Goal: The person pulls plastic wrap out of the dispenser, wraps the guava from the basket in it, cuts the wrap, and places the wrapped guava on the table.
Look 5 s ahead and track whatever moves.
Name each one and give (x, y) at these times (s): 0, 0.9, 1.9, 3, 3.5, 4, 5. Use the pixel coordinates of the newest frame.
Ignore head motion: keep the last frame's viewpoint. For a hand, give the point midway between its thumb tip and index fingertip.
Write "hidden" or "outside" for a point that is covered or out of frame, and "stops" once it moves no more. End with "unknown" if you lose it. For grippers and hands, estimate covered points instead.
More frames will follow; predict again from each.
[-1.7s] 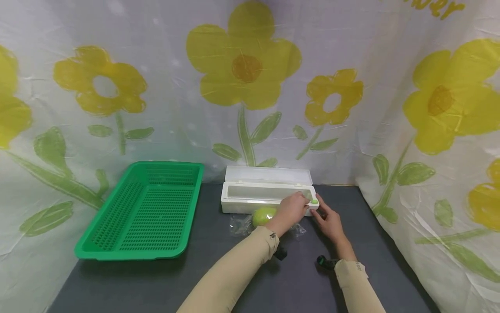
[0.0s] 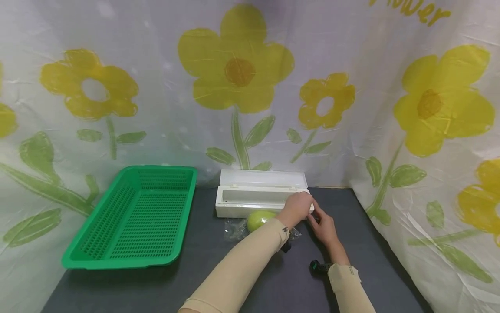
left hand: (304, 207) (294, 203) (281, 205) (277, 205) (265, 206) (263, 205) (260, 205)

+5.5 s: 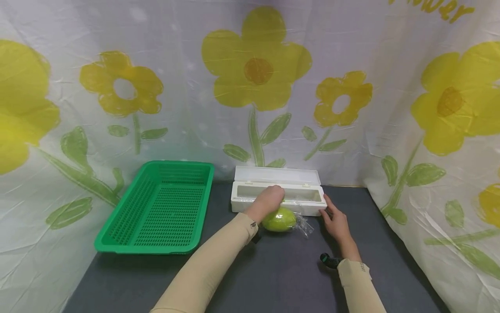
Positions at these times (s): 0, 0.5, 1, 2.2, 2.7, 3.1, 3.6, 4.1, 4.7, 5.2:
sheet of clear plastic wrap: (284, 222) (284, 222) (284, 222) (284, 222) (284, 222) (284, 222) (284, 222) (284, 222) (284, 222) (270, 223)
left hand: (269, 201) (260, 199) (258, 198) (249, 199) (242, 199) (234, 198) (230, 197) (228, 198) (233, 200) (241, 205)

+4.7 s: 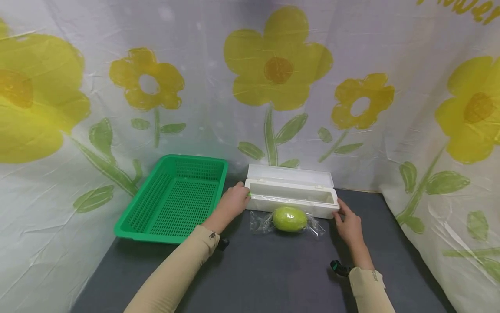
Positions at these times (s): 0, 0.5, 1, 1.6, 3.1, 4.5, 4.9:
green guava: (290, 219) (290, 219) (290, 219) (290, 219) (290, 219) (290, 227) (290, 232)
left hand: (245, 197) (253, 202) (252, 202) (252, 202) (261, 201) (256, 204) (256, 208)
right hand: (332, 205) (333, 209) (325, 205) (311, 204) (314, 206) (320, 204) (322, 208)

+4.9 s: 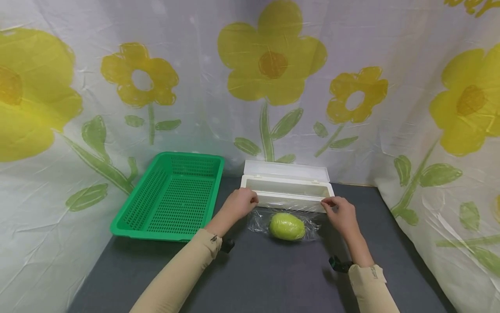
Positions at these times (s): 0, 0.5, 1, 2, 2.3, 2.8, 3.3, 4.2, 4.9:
green guava: (287, 227) (287, 228) (287, 230) (287, 231) (286, 231) (286, 233) (286, 234) stops
sheet of clear plastic wrap: (286, 219) (287, 223) (288, 227) (287, 230) (287, 231) (286, 233) (285, 233) (285, 236) (289, 236)
left hand: (253, 203) (253, 208) (253, 211) (250, 228) (249, 231) (250, 235) (252, 239) (252, 242) (274, 230)
right hand: (318, 203) (323, 211) (325, 219) (323, 239) (320, 242) (316, 243) (311, 239) (310, 244) (300, 230)

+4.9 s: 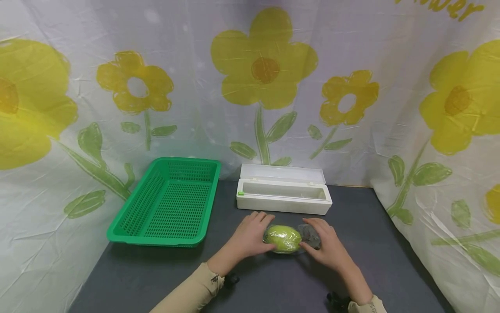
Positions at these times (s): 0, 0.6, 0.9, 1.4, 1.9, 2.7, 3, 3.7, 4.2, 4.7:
right hand: (297, 232) (288, 238) (287, 240) (283, 236) (283, 239) (281, 236) (283, 238) (278, 238) (282, 237) (286, 235)

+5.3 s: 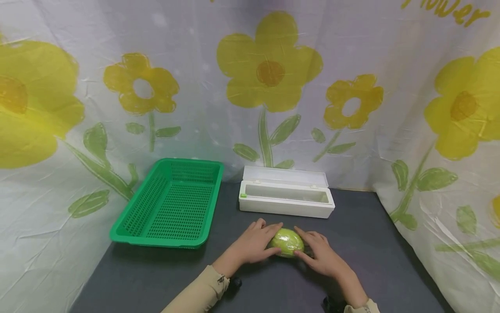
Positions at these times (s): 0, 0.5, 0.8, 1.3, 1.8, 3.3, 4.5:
green guava: (287, 243) (286, 242) (287, 243) (284, 244) (283, 246) (278, 248) (277, 249)
sheet of clear plastic wrap: (287, 243) (286, 243) (289, 245) (290, 251) (285, 253) (279, 256) (278, 257)
right hand: (289, 238) (292, 237) (293, 233) (291, 243) (287, 240) (280, 237) (277, 236)

